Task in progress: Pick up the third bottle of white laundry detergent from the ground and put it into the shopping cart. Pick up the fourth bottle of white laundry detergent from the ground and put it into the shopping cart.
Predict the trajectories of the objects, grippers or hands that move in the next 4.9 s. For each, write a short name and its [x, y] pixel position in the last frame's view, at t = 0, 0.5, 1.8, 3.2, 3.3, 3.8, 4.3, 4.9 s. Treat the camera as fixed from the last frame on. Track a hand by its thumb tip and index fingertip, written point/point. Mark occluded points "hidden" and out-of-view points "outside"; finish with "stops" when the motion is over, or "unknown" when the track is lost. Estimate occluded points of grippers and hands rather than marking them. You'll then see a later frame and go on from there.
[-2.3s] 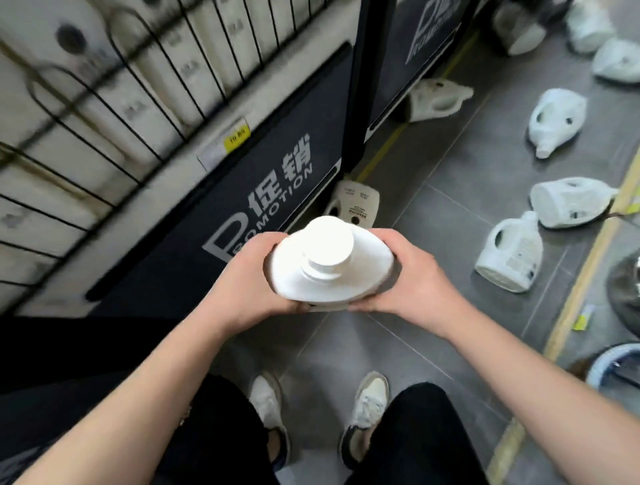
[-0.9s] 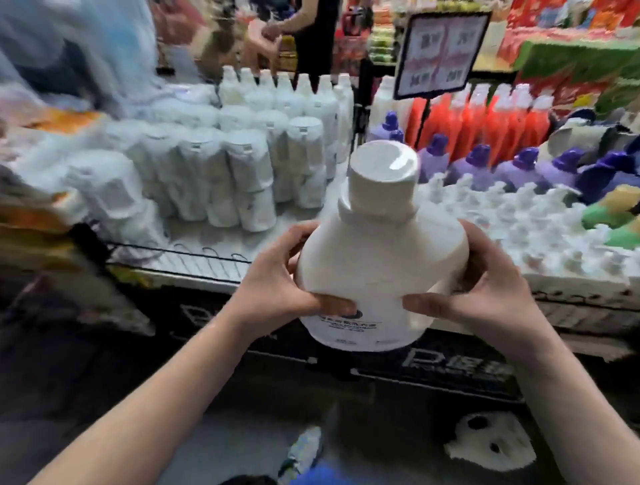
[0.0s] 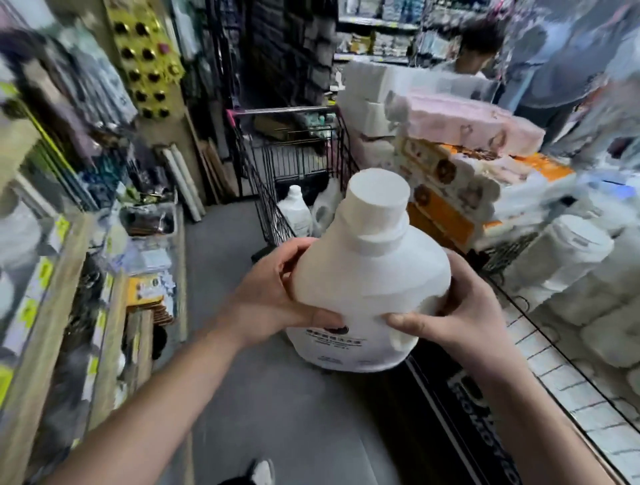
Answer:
white laundry detergent bottle: [366, 280] [280, 170] [304, 190] [302, 213] [302, 213] [302, 213] [302, 213] hidden
left hand: [340, 323]/[330, 249] [266, 206]/[264, 163] [290, 201]/[302, 196] [295, 207]/[315, 202] [307, 191]/[326, 183] [347, 76]/[370, 63] [345, 82]/[391, 80] [368, 177]/[451, 197]
right hand: [392, 326]/[407, 251] [294, 198]/[308, 159] [296, 189]/[319, 185] [306, 204]/[327, 206] [317, 188]/[336, 188] [360, 84]/[387, 71] [350, 94]/[377, 87] [353, 237]/[387, 250]

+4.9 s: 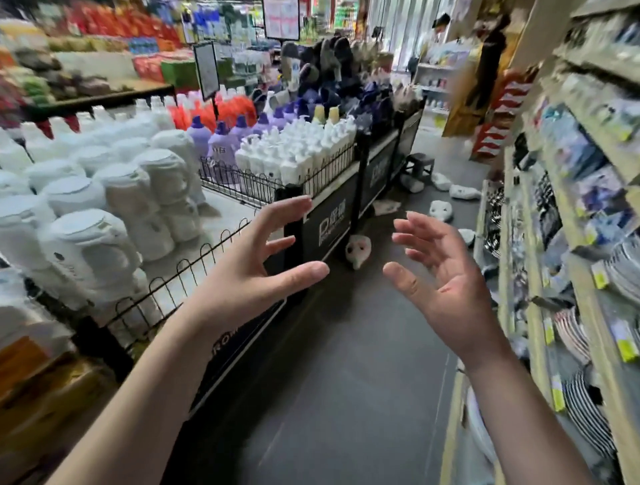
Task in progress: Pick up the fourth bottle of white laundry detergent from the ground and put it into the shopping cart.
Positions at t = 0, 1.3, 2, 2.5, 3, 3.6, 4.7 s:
white laundry detergent bottle: [358, 250] [358, 250] [358, 250] [358, 250] [358, 249] [361, 259] [372, 271]
left hand: [325, 264]/[310, 204] [425, 118]/[423, 112] [414, 120]/[404, 120] [380, 169]/[372, 171] [362, 240]/[351, 248] [361, 249]/[349, 250] [366, 249]/[360, 255]
right hand: [384, 263]/[408, 215] [451, 127]/[460, 116] [429, 128]/[428, 123] [392, 168]/[391, 164] [362, 228]/[361, 223] [368, 242]/[375, 242] [373, 249]/[378, 253]

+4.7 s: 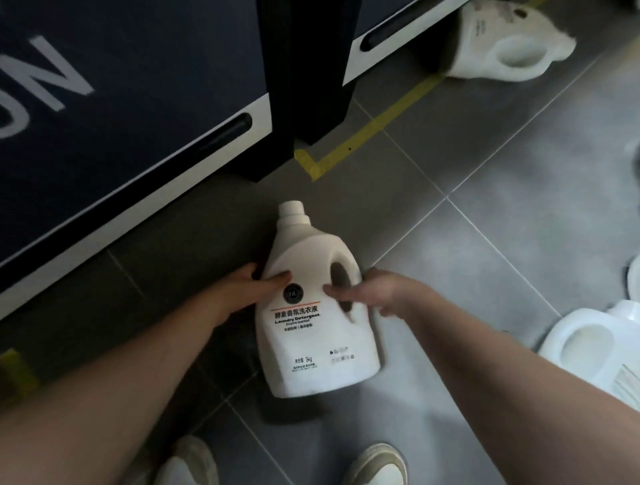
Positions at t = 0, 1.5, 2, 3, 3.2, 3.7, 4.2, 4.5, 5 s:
white laundry detergent bottle: [314, 308] [312, 244] [427, 141] hidden hidden hidden hidden hidden hidden
left hand: [293, 273]/[276, 267] [304, 292]/[294, 210] unknown
right hand: [321, 288]/[349, 283] [334, 288]/[360, 217] unknown

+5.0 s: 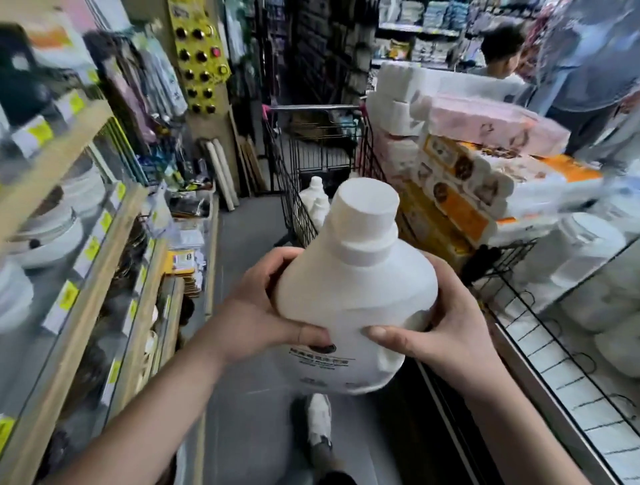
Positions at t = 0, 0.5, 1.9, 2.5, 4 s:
white laundry detergent bottle: [356, 298] [350, 145] [345, 162] [343, 203] [342, 126]
left hand: [331, 345]/[318, 263] [333, 178]/[330, 141] [332, 175]/[349, 170] [329, 205]/[343, 201] [370, 117]/[389, 106]
right hand: [375, 337]/[395, 253] [355, 169]/[370, 134] [334, 173]/[356, 163] [334, 203]/[356, 201] [380, 118]/[404, 110]

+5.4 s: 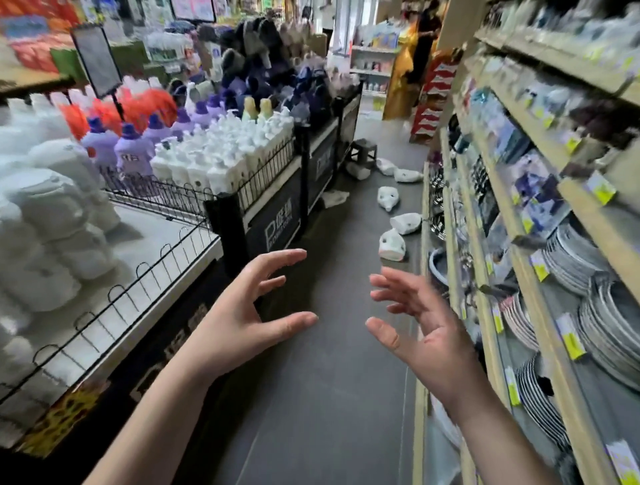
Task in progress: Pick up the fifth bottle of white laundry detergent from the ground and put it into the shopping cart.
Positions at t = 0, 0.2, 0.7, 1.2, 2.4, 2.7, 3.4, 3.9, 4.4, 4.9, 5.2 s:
white laundry detergent bottle: [391, 245] [391, 245] [391, 245] [391, 245] [391, 245] [393, 245] [383, 246] [382, 242] [387, 218] [385, 222] [384, 224]
left hand: [315, 313]/[305, 254] [355, 241]/[348, 202] [374, 153]/[371, 138] [401, 119]/[402, 112] [395, 213]/[387, 214] [392, 231]/[384, 233] [382, 232]/[378, 234] [384, 227]/[379, 233] [385, 215]/[381, 211] [381, 222]/[383, 214] [381, 225]/[379, 217]
right hand: [371, 322]/[384, 273] [397, 247]/[409, 217] [403, 179]/[410, 163] [419, 137]/[425, 130] [403, 214]/[405, 213] [397, 233]/[403, 237] [385, 234]/[391, 237] [385, 231]/[388, 238] [389, 217]/[396, 216] [387, 225]/[392, 219] [387, 228]/[393, 222]

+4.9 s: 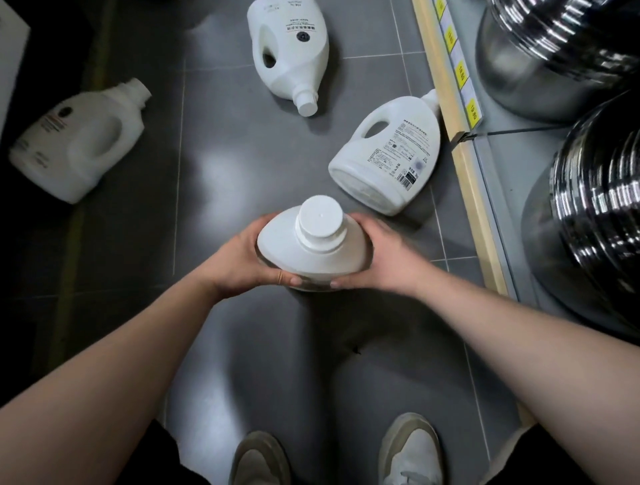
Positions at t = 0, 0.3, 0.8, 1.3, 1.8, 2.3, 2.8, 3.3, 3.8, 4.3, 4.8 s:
white laundry detergent bottle: [313, 245] [311, 246] [308, 210] hidden hidden hidden hidden hidden hidden hidden hidden
left hand: [297, 286]/[293, 223] [301, 289]/[278, 233] [293, 274]/[256, 191] unknown
right hand: [331, 288]/[340, 220] [332, 291]/[348, 225] [336, 270]/[357, 179] unknown

